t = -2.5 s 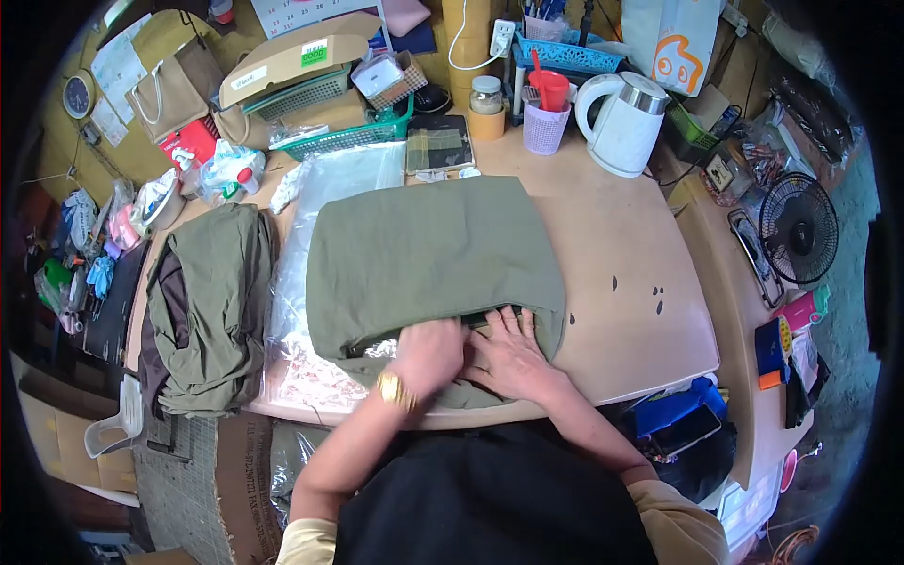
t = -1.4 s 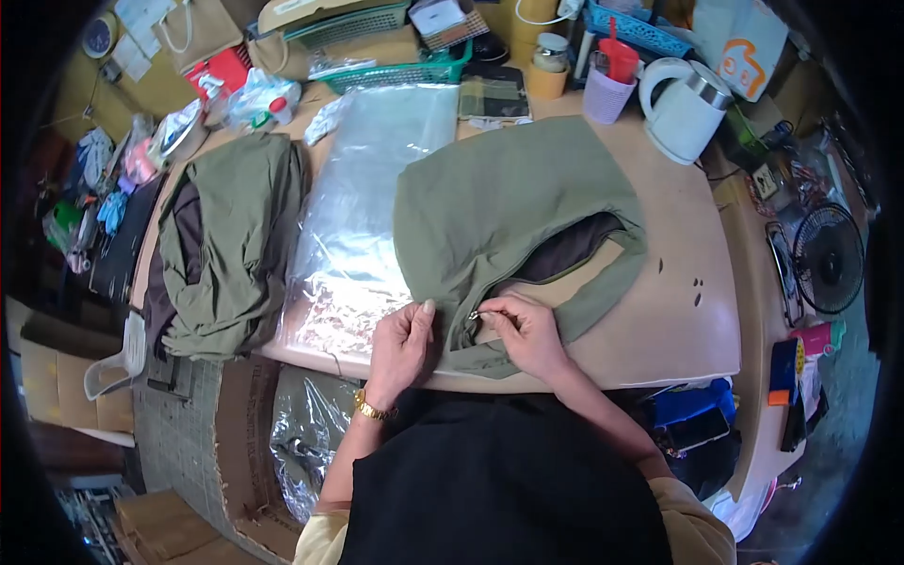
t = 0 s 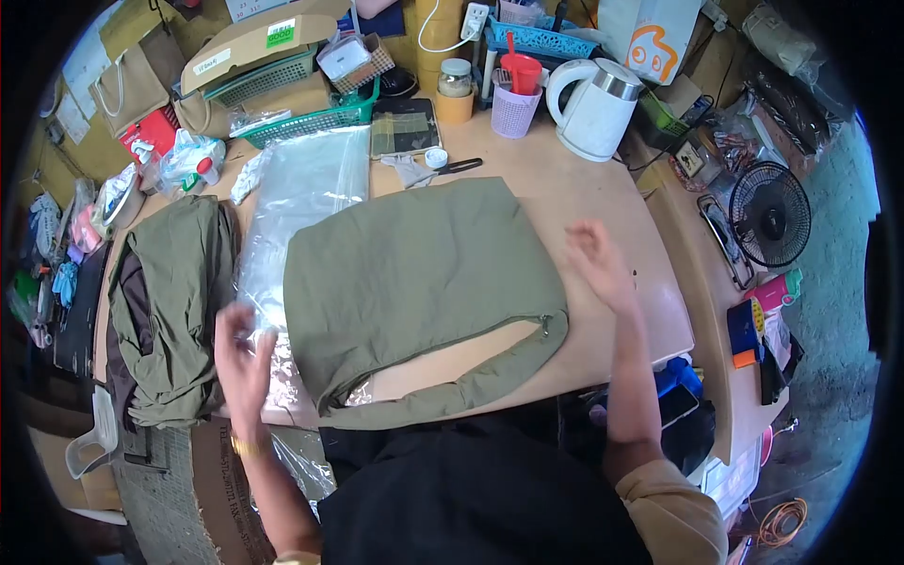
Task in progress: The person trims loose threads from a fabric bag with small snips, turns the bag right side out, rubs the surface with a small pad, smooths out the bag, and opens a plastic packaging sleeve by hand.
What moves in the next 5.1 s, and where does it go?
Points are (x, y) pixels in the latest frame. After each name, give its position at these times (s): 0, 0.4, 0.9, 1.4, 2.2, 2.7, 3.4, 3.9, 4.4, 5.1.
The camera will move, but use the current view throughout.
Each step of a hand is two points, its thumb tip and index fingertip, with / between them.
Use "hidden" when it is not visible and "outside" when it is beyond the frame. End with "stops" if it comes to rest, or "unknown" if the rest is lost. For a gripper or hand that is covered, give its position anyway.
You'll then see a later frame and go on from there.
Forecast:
olive green fabric shoulder bag: (421, 280) (420, 264) (420, 266) (421, 265) (397, 243) (402, 247) (424, 247) (420, 250) (424, 252) (417, 250)
left hand: (273, 331)/(250, 307) (274, 195)/(287, 211) (347, 319)/(343, 317) (330, 346)/(322, 353) (420, 324)/(416, 358) (427, 351)/(434, 380) (474, 329)/(471, 304) (488, 335)/(465, 325) (507, 287)/(490, 296) (492, 281)/(477, 284)
right hand: (564, 255)/(571, 227) (522, 158)/(521, 162) (520, 369)/(508, 330) (528, 298)/(532, 300) (412, 295)/(423, 296) (421, 292)/(426, 296) (526, 335)/(517, 336) (519, 314)/(511, 299) (500, 334)/(502, 331) (523, 305)/(507, 299)

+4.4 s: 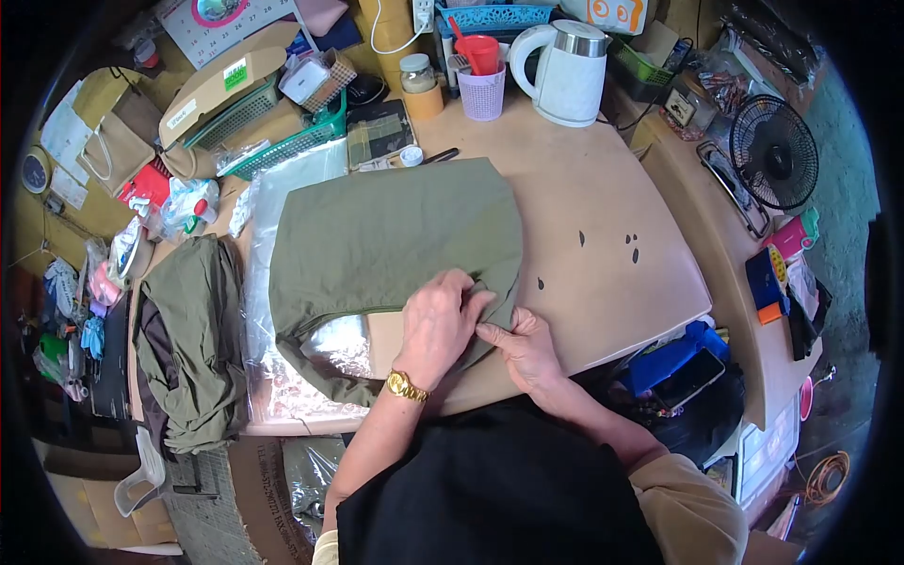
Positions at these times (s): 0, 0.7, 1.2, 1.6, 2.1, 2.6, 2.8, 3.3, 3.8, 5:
olive green fabric shoulder bag: (398, 254) (392, 254) (395, 255) (396, 255) (377, 250) (384, 245) (387, 241) (380, 246) (382, 245) (387, 251)
left hand: (479, 277)/(465, 288) (465, 273)/(451, 278) (495, 299)/(446, 284) (471, 283)/(445, 297) (439, 262)/(420, 283) (465, 301)/(430, 280) (428, 331)/(412, 325) (439, 309)/(421, 303) (447, 273)/(435, 282) (423, 325)/(411, 329)
right hand: (486, 324)/(489, 321) (506, 291)/(491, 287) (478, 305)/(472, 292) (475, 300)/(474, 286) (497, 302)/(491, 303) (478, 282)/(466, 275) (488, 265)/(481, 262) (469, 265)/(468, 260) (456, 300)/(446, 283) (450, 323)/(439, 317)

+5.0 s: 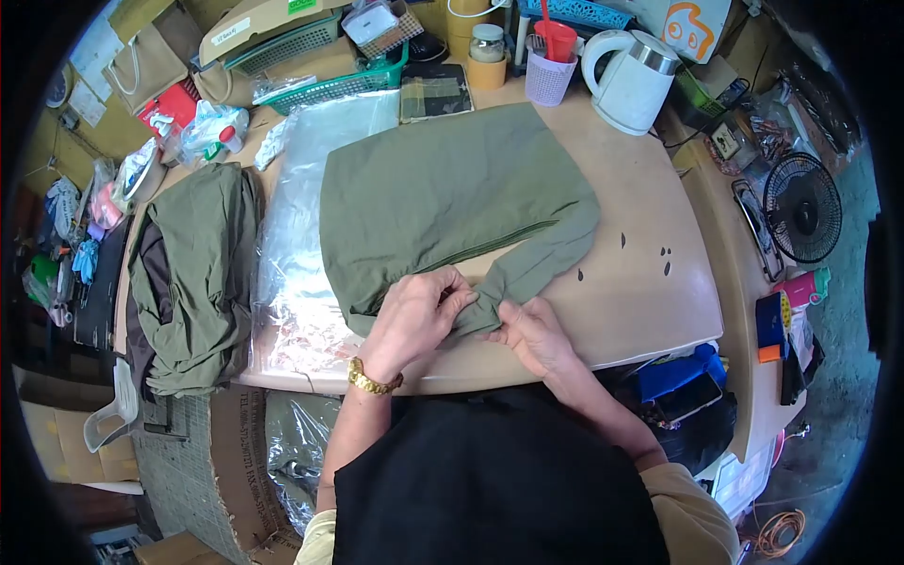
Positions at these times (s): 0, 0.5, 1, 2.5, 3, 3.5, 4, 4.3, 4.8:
olive green fabric shoulder bag: (449, 209) (437, 211) (429, 208) (447, 232) (474, 262) (484, 268) (483, 271) (466, 257) (482, 302)
left hand: (476, 293)/(460, 296) (478, 305)/(471, 296) (375, 291)/(397, 283) (409, 361)/(401, 388) (353, 332)/(342, 310) (365, 200)/(370, 219) (357, 201)/(358, 220) (334, 174)/(331, 186) (387, 293)/(356, 221)
right hand: (500, 297)/(486, 288) (475, 324)/(479, 307) (498, 293)/(510, 295) (489, 270)/(495, 261) (559, 300)/(552, 256) (569, 168)/(569, 175) (559, 181)/(569, 191) (576, 170)/(583, 170) (588, 242)/(580, 204)

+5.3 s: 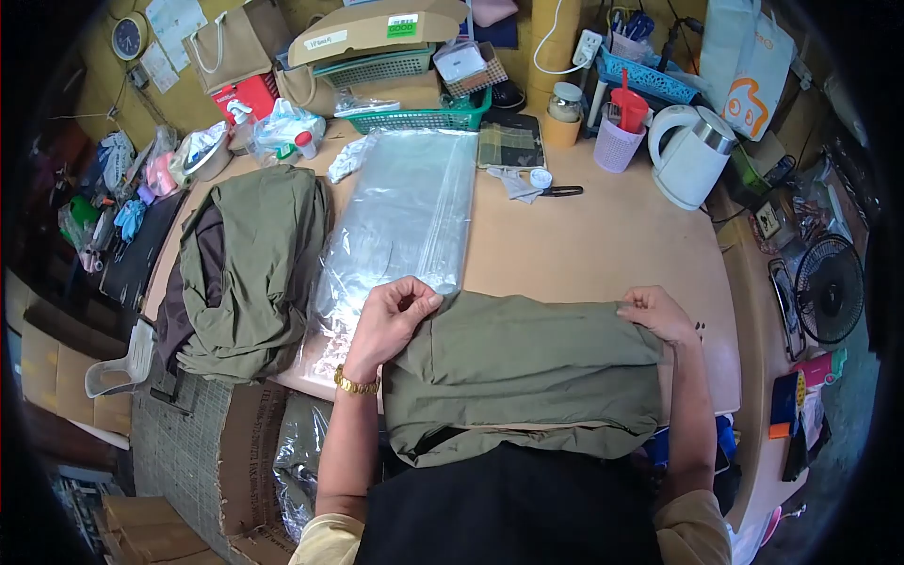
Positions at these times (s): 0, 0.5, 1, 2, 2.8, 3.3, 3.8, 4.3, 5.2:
olive green fabric shoulder bag: (525, 370) (520, 367) (536, 357) (520, 311) (520, 309) (520, 307) (526, 307) (529, 306) (533, 302)
small grey-white wiping cloth: (514, 184) (514, 184) (514, 184) (521, 219) (528, 346) (518, 348) (534, 346) (516, 347) hidden
left hand: (438, 293)/(432, 302) (405, 285)/(408, 306) (443, 262)/(445, 271) (508, 332)/(501, 288) unknown
right hand: (621, 309)/(625, 307) (650, 287)/(653, 302) (641, 288)/(639, 278) (528, 202)/(537, 204) (540, 358)/(530, 351) (534, 355)/(527, 354) (551, 350)/(546, 349) (528, 354)/(524, 356) (521, 357)/(515, 355)

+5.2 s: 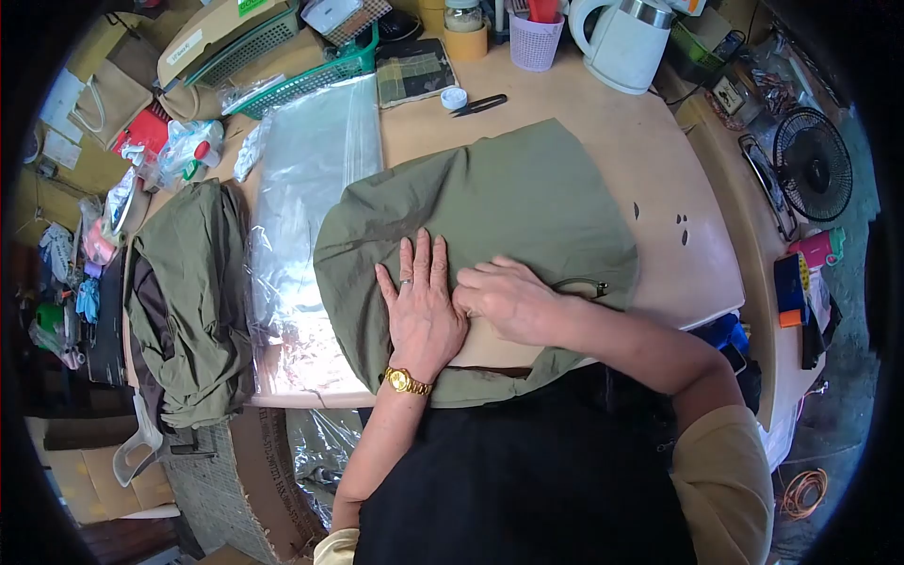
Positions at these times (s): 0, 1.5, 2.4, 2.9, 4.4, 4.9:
olive green fabric shoulder bag: (473, 240) (479, 269) (474, 269) (482, 293) (483, 264) (479, 259)
small grey-white wiping cloth: hidden (467, 316) (490, 207) (502, 148) (475, 100) (475, 100)
left hand: (454, 286)/(436, 235) (458, 305)/(446, 307) (450, 301)/(441, 301) (423, 317)/(393, 269) (377, 367)/(373, 336) (374, 332)/(371, 326)
right hand: (477, 309)/(471, 307) (494, 320)/(485, 320) (478, 317)/(473, 315) (512, 159)/(504, 149) (621, 283)/(627, 258) (623, 253)/(634, 245)

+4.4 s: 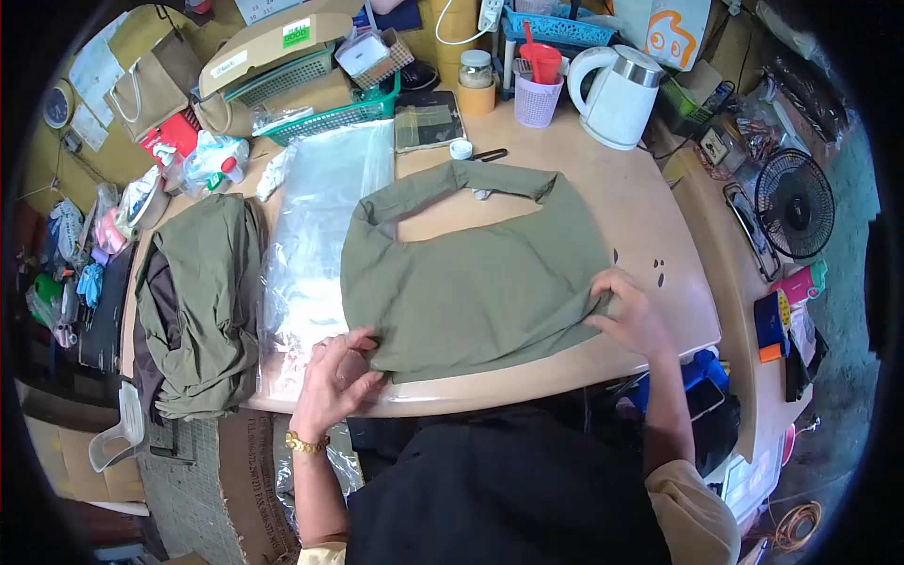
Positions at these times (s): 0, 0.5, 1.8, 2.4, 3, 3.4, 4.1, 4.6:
left hand: (375, 373)/(374, 345) (377, 342)/(375, 336) (457, 318)/(424, 269) (459, 351)/(430, 300) (349, 238)/(346, 236) (397, 247)/(376, 207) (428, 388)/(437, 349) (400, 366)/(399, 357)
right hand: (593, 315)/(599, 293) (595, 289)/(604, 282) (520, 303)/(527, 251) (461, 221)/(475, 202) (577, 214)/(596, 208) (544, 224)/(561, 179) (610, 321)/(601, 311) (618, 327)/(626, 318)

